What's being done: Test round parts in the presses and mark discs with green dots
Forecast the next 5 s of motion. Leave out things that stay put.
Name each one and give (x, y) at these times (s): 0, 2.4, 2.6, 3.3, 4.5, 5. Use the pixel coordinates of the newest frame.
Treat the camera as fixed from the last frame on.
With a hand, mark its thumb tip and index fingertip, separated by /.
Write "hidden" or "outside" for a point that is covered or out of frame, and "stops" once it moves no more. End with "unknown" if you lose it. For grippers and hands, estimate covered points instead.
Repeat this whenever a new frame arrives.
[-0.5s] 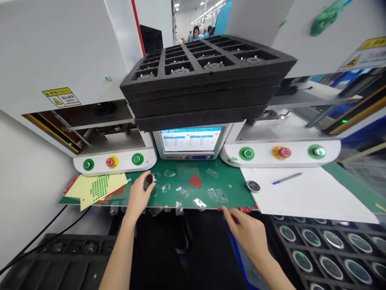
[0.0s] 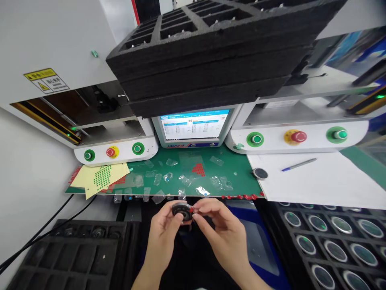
round black watch case: (260, 173) (260, 173) (260, 173) (260, 173) (217, 216) (201, 239)

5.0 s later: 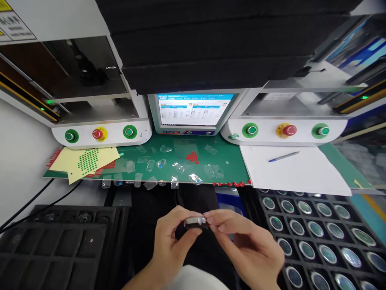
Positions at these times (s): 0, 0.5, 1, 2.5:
round black watch case: (195, 223) (203, 236) (191, 225) (174, 213)
left hand: (201, 225)/(205, 222) (206, 240)/(212, 228) (190, 223)/(196, 213) (175, 203)/(181, 206)
right hand: (213, 226)/(218, 233) (220, 237)/(229, 253) (219, 245)/(231, 278) (208, 188)/(204, 186)

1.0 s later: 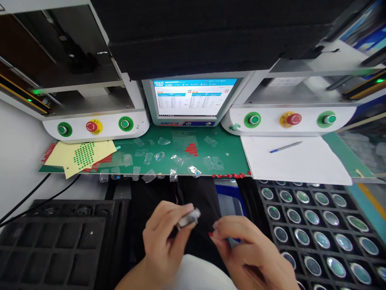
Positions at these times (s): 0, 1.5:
round black watch case: (189, 219) (172, 207)
left hand: (188, 217)/(194, 207) (172, 197)/(179, 199)
right hand: (217, 238)/(230, 272) (207, 181)/(203, 178)

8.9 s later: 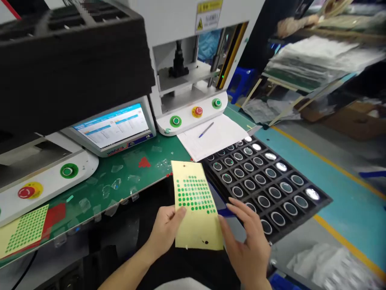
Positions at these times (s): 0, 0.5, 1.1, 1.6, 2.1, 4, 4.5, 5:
yellow sheet of green dot stickers: (195, 205) (205, 199) (203, 202) (202, 203) (212, 210) hidden hidden hidden
left hand: (190, 206)/(185, 227) (207, 211)/(206, 228) (209, 217)/(210, 225) (205, 216)/(209, 225) (209, 209)/(202, 227) unknown
right hand: (221, 218)/(223, 209) (217, 213)/(214, 214) (211, 218)/(211, 221) (212, 219)/(211, 219) (245, 197)/(244, 203) (189, 174)/(187, 176) (190, 163)/(189, 167) (189, 167)/(188, 169)

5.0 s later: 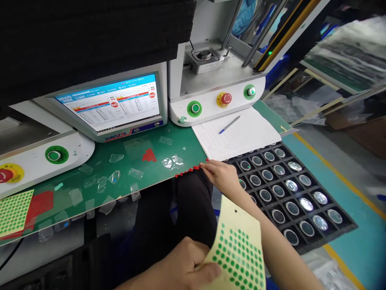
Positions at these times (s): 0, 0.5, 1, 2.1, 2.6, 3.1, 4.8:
yellow sheet of green dot stickers: hidden (208, 238) (220, 244) (228, 242) (235, 241) (251, 251) (245, 269)
right hand: (203, 166)/(200, 169) (254, 192)/(248, 192) (239, 260)/(235, 267) (251, 274)/(244, 275) (255, 269)/(273, 269) (278, 256)/(274, 264) unknown

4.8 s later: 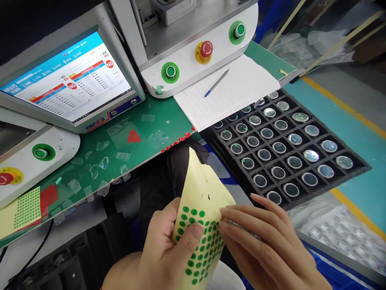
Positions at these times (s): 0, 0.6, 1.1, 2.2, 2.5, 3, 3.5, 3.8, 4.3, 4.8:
yellow sheet of green dot stickers: (202, 222) (211, 222) (210, 180) (228, 200) (228, 193) (232, 194) (226, 189) (233, 192) (238, 204) (228, 199)
left hand: (207, 219)/(213, 216) (204, 211)/(203, 199) (212, 170)/(206, 169) (228, 204)/(232, 221) (224, 206)/(227, 232) (225, 210)/(232, 235) (216, 196)/(218, 218) (223, 198)/(228, 217) (227, 198)/(220, 223) (219, 202)/(216, 228)

